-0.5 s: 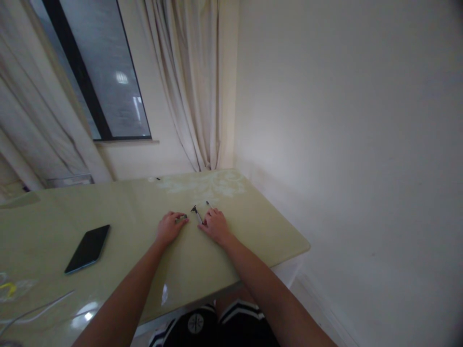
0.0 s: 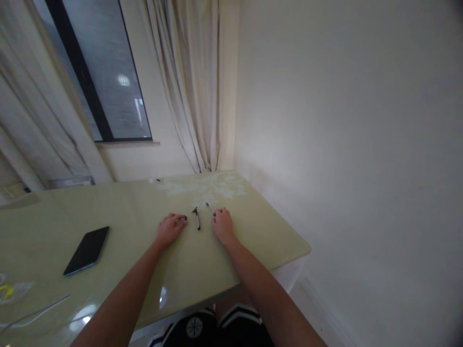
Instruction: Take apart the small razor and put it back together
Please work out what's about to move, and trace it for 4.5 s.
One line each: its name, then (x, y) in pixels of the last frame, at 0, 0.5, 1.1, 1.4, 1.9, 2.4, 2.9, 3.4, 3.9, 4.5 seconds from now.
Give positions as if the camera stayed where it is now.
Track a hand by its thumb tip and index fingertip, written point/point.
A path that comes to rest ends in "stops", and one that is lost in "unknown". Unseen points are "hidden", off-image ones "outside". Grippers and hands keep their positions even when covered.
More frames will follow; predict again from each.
black and silver razor handle: (198, 220) (198, 220) (194, 218) (217, 223) (211, 227) (224, 221) (238, 215) (238, 216) (230, 222) (223, 224)
small razor blade cartridge: (184, 219) (185, 219) (185, 220) (185, 220) (185, 220) (185, 220) (185, 220) (185, 220) (186, 221) (210, 221)
small razor blade cartridge: (195, 209) (195, 209) (191, 209) (216, 208) (203, 222) (201, 221) (223, 215) (233, 213) stops
left hand: (185, 220)/(185, 217) (185, 219)/(184, 216) (198, 224)/(195, 231) (213, 230)/(211, 238) (206, 224)/(209, 217) (206, 225)/(203, 215) (225, 220)/(225, 212) (218, 218)/(217, 207) (186, 224)/(185, 220) (209, 225)/(210, 216)
right hand: (213, 216)/(212, 216) (209, 224)/(206, 223) (216, 211)/(214, 217) (215, 212)/(211, 223) (208, 220)/(208, 233) (221, 208)/(220, 219) (243, 201)/(239, 212) (243, 202)/(239, 212) (226, 206)/(226, 215) (212, 220)/(212, 222)

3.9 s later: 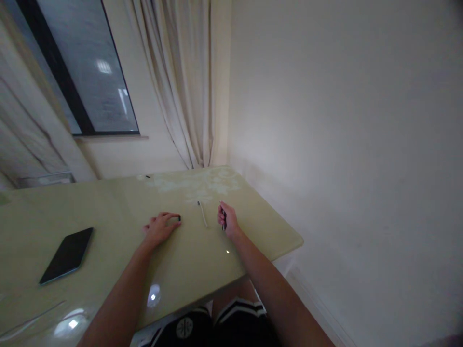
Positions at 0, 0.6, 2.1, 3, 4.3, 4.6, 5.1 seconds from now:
black and silver razor handle: (224, 218) (218, 220) (215, 216) (208, 221) (209, 223) (210, 222) (211, 218)
small razor blade cartridge: (179, 219) (205, 218) (200, 214) (203, 218) (204, 222) (204, 220) (202, 215)
left hand: (179, 221)/(178, 217) (203, 222)/(204, 213) (201, 219)/(202, 210) (205, 224)/(206, 213) (207, 227)/(208, 217) (207, 226)/(208, 216) (204, 219)/(204, 212)
right hand: (221, 202)/(221, 211) (206, 216)/(206, 218) (212, 216)/(211, 220) (207, 221)/(205, 226) (207, 223)/(200, 226) (208, 221)/(200, 223) (207, 217)/(209, 224)

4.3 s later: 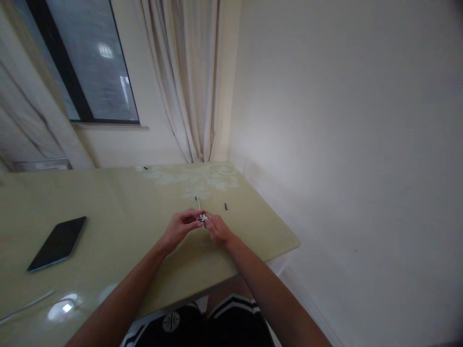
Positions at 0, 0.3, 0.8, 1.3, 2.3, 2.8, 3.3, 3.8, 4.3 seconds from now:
black and silver razor handle: (205, 220) (206, 219) (207, 215) (207, 215) (239, 201) (240, 202) (242, 204) stops
small razor blade cartridge: (200, 218) (200, 217) (199, 211) (198, 209) (235, 196) stops
small razor blade cartridge: (226, 206) (226, 206) (226, 206) (226, 206) (226, 206) (226, 206) (223, 205) (194, 213) (197, 212)
white toothbrush with dark bristles: (199, 204) (199, 204) (199, 204) (199, 204) (203, 208) (219, 202) (249, 192) (226, 195) (212, 208)
left hand: (203, 223)/(205, 213) (203, 222)/(205, 212) (200, 215)/(201, 207) (198, 214)/(199, 208) (204, 215)/(196, 224) (212, 211)/(207, 221) (225, 210)/(223, 207) (200, 213)/(193, 210) (202, 215)/(198, 207)
right hand: (203, 220)/(196, 222) (204, 218)/(196, 219) (204, 214)/(205, 221) (203, 214)/(200, 219) (240, 199)/(240, 204) (233, 197)/(232, 204) (240, 195)/(235, 204) (218, 194)/(215, 204) (200, 212)/(203, 217)

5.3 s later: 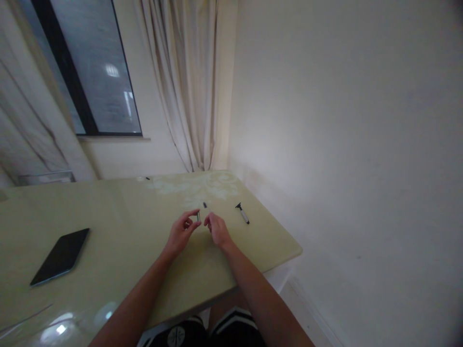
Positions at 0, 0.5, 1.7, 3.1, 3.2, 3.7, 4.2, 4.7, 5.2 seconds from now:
white toothbrush with dark bristles: (208, 213) (202, 217) (201, 220) (201, 221) (203, 219) (204, 216) (201, 220) stops
right hand: (210, 211)/(205, 224) (203, 219)/(203, 229) (202, 220)/(201, 230) (202, 220)/(201, 230) (203, 220)/(202, 230) (203, 219)/(203, 227) (203, 218)/(202, 227) (202, 218)/(202, 227) (200, 220)/(199, 228)

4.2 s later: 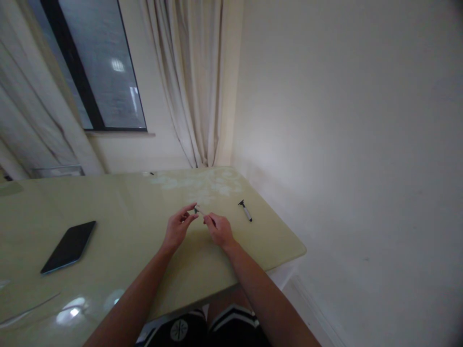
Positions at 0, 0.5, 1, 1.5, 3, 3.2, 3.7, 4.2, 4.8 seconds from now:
small razor blade cartridge: (196, 209) (196, 210) (195, 210) (195, 210) (196, 209) (196, 210) (193, 209) (223, 218) (232, 210)
white toothbrush with dark bristles: (203, 216) (206, 213) (205, 214) (205, 215) (207, 212) (207, 212) (222, 203) (263, 200) (260, 206)
left hand: (198, 213)/(196, 203) (197, 214)/(195, 204) (197, 214)/(195, 205) (197, 213)/(194, 204) (197, 214)/(195, 204) (197, 214)/(195, 205) (195, 213)/(192, 206) (221, 223)/(221, 216) (232, 215)/(230, 209)
right hand: (206, 214)/(204, 222) (205, 214)/(205, 222) (202, 215)/(202, 223) (203, 216)/(203, 223) (203, 215)/(204, 224) (203, 215)/(204, 224) (217, 206)/(215, 215) (260, 204)/(257, 205) (255, 210)/(253, 210)

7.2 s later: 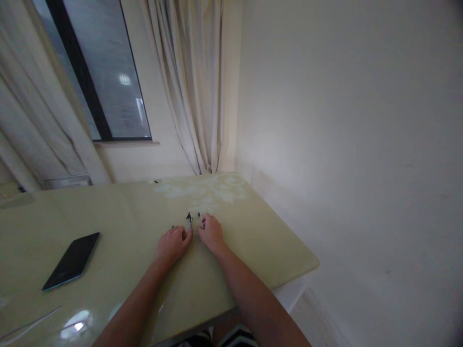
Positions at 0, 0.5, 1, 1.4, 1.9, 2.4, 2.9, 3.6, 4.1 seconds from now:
black and silver razor handle: (190, 225) (195, 220) (213, 226) (211, 233) (231, 219) (250, 213) (242, 214) (219, 230) (215, 231)
small razor blade cartridge: (188, 215) (192, 206) (205, 223) (204, 229) (209, 227) (239, 221) (241, 221) stops
small razor blade cartridge: (172, 227) (172, 227) (172, 227) (172, 227) (172, 227) (172, 227) (173, 227) (205, 233) (208, 231)
left hand: (192, 229)/(185, 239) (196, 231)/(191, 240) (202, 229)/(204, 222) (206, 235)/(206, 225) (213, 231)/(211, 221) (239, 226)/(238, 216) (173, 229)/(170, 223) (210, 237)/(209, 226) (208, 233)/(209, 234)
right hand: (200, 225)/(201, 221) (198, 215)/(199, 221) (213, 224)/(208, 232) (210, 229)/(210, 240) (233, 207)/(225, 217) (256, 206)/(247, 212) (245, 205)/(237, 214) (206, 235)/(206, 234) (205, 235)/(209, 232)

